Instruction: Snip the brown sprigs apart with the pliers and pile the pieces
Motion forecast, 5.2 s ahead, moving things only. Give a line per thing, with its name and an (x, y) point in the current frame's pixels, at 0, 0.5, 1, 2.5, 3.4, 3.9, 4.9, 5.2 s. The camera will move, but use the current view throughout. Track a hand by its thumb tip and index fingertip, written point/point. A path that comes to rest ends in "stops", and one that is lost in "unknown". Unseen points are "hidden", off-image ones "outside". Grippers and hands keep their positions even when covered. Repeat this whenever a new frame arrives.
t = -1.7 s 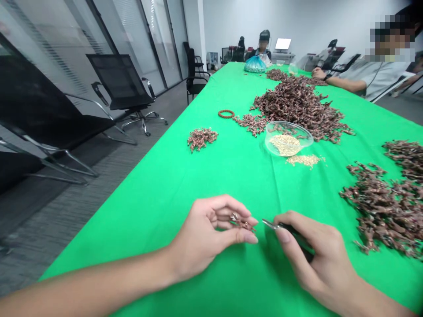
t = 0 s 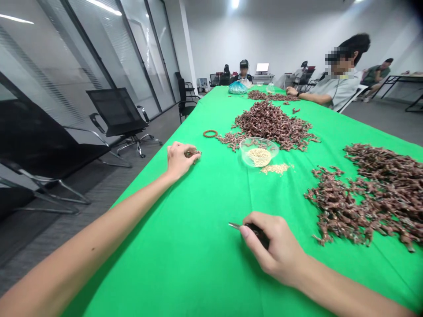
black-handled pliers: (249, 229) (247, 237) (255, 237) (252, 228) (249, 232) (253, 221) stops
brown sprig: hidden hidden hidden (226, 222) (223, 221) (223, 212) (228, 212) (228, 213)
left hand: (200, 155)/(197, 151) (224, 157)/(226, 156) (315, 201)/(319, 192) (231, 241)/(230, 225) (234, 232)/(225, 225) (232, 224)/(225, 217) (233, 225)/(232, 216) (233, 226)/(233, 217)
right hand: (242, 232)/(245, 239) (243, 243)/(240, 241) (263, 237)/(258, 246) (248, 233)/(247, 221) (243, 235)/(247, 230) (248, 224)/(250, 231) (244, 226)/(253, 212) (244, 229)/(253, 213)

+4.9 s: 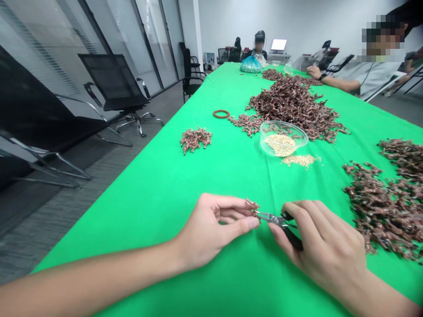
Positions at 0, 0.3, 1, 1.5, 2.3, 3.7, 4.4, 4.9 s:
black-handled pliers: (281, 222) (281, 224) (280, 226) (285, 230) (280, 234) (284, 228) (279, 227) (276, 230)
brown sprig: (253, 209) (253, 210) (254, 211) (257, 228) (253, 227) (249, 225) (184, 133) hidden
left hand: (263, 228)/(257, 214) (263, 230)/(258, 216) (264, 225)/(253, 202) (265, 231)/(254, 211) (265, 241)/(255, 215) (258, 217)/(246, 210) (196, 131)/(191, 129) (204, 117)/(204, 113)
right hand: (271, 227)/(283, 210) (270, 229)/(284, 212) (267, 228)/(282, 221) (274, 231)/(287, 226) (271, 236)/(282, 236) (277, 232)/(280, 223) (271, 231)/(274, 229) (270, 234)/(270, 234)

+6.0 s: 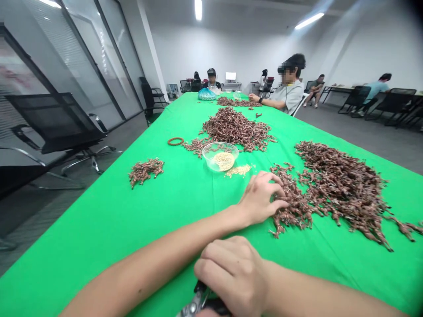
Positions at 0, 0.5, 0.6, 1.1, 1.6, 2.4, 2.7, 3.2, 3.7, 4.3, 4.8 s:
black-handled pliers: (202, 301) (209, 256) (212, 237) (201, 238) (202, 241) (193, 250) (195, 246) (197, 244) (196, 245) (197, 247) (201, 240)
brown sprig: hidden (207, 189) (187, 205) (175, 235) (174, 237) (167, 245) (169, 243) (170, 243) (170, 244) (165, 247) (167, 237)
left hand: (291, 203)/(284, 202) (211, 194)/(214, 194) (192, 206)/(197, 209) (173, 243)/(185, 242) (171, 244)/(184, 244) (176, 255)/(173, 249) (174, 252)/(175, 247) (176, 248)/(177, 248) (176, 250)/(179, 249) (169, 253)/(177, 250) (168, 240)/(171, 230)
right hand: outside/(200, 289) (207, 268)/(205, 253) (209, 249)/(206, 240) (198, 244)/(200, 232) (199, 246)/(200, 232) (187, 255)/(195, 249) (189, 253)/(195, 245) (193, 251)/(195, 241) (190, 251)/(195, 241) (191, 253)/(196, 245) (197, 248)/(198, 234)

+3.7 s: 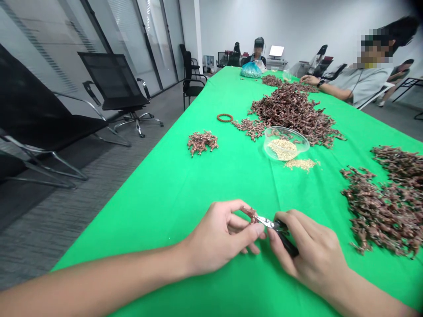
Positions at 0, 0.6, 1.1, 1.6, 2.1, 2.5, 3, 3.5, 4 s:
black-handled pliers: (278, 228) (280, 230) (285, 224) (279, 231) (283, 231) (280, 232) (279, 233) (279, 237) (286, 231)
brown sprig: (253, 219) (256, 222) (254, 212) (247, 212) (245, 212) (251, 220) (250, 223) (251, 226) (253, 222)
left hand: (269, 228)/(259, 226) (269, 231)/(265, 227) (260, 215)/(253, 205) (262, 222)/(260, 216) (261, 219)/(261, 215) (262, 226)/(262, 213) (265, 229)/(266, 216) (267, 237)/(266, 215) (268, 233)/(259, 218)
right hand: (271, 232)/(275, 224) (274, 235)/(278, 228) (279, 231)/(281, 217) (273, 238)/(273, 238) (277, 239)/(277, 241) (275, 241)/(274, 244) (274, 241)/(275, 248) (275, 245)/(278, 251) (278, 239)/(278, 243)

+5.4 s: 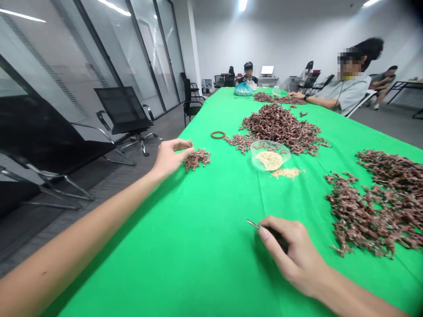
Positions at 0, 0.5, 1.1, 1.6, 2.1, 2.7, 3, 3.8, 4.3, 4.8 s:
black-handled pliers: (268, 231) (268, 231) (267, 232) (265, 234) (264, 237) (274, 278) (279, 285) (277, 288) (283, 240) (261, 230)
brown sprig: (190, 148) (204, 144) (208, 160) (194, 139) hidden hidden hidden hidden hidden hidden
brown sprig: hidden hidden hidden hidden hidden (346, 245) (357, 254) (296, 223) (259, 211) (237, 221)
left hand: (198, 152)/(193, 148) (207, 146)/(205, 143) (208, 158)/(213, 156) (200, 142)/(197, 144) (199, 138)/(197, 141) (353, 256)/(332, 229) (368, 265)/(348, 240) (301, 233)/(300, 223) (267, 218)/(263, 210) (244, 232)/(242, 224)
right hand: (259, 234)/(260, 243) (260, 234)/(263, 244) (259, 237)/(259, 244) (258, 239)/(258, 244) (259, 243)/(258, 245) (281, 296)/(271, 277) (290, 308)/(272, 278) (288, 307)/(269, 279) (283, 248)/(276, 240) (258, 234)/(258, 222)

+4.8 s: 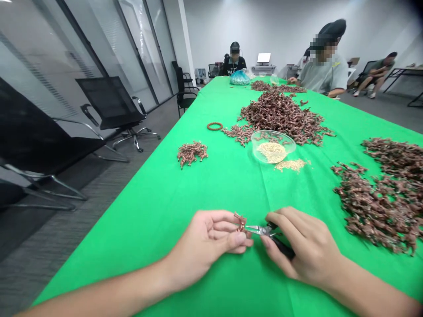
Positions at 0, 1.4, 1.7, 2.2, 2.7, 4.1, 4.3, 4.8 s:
black-handled pliers: (268, 232) (269, 236) (270, 238) (267, 239) (269, 244) (268, 252) (267, 252) (271, 239)
brown sprig: (241, 224) (242, 228) (243, 229) (240, 226) (238, 236) (238, 247) (237, 243) (230, 239)
left hand: (250, 238)/(247, 226) (253, 244)/(249, 236) (253, 243)/(250, 237) (251, 240)/(246, 232) (248, 241)/(251, 242) (254, 276)/(243, 245) (254, 275)/(241, 243) (248, 254)/(242, 238)
right hand: (265, 238)/(266, 224) (261, 240)/(266, 226) (261, 241)/(268, 228) (259, 240)/(269, 230) (261, 247)/(269, 232) (261, 255)/(268, 240) (261, 257)/(267, 239) (266, 246)/(264, 238)

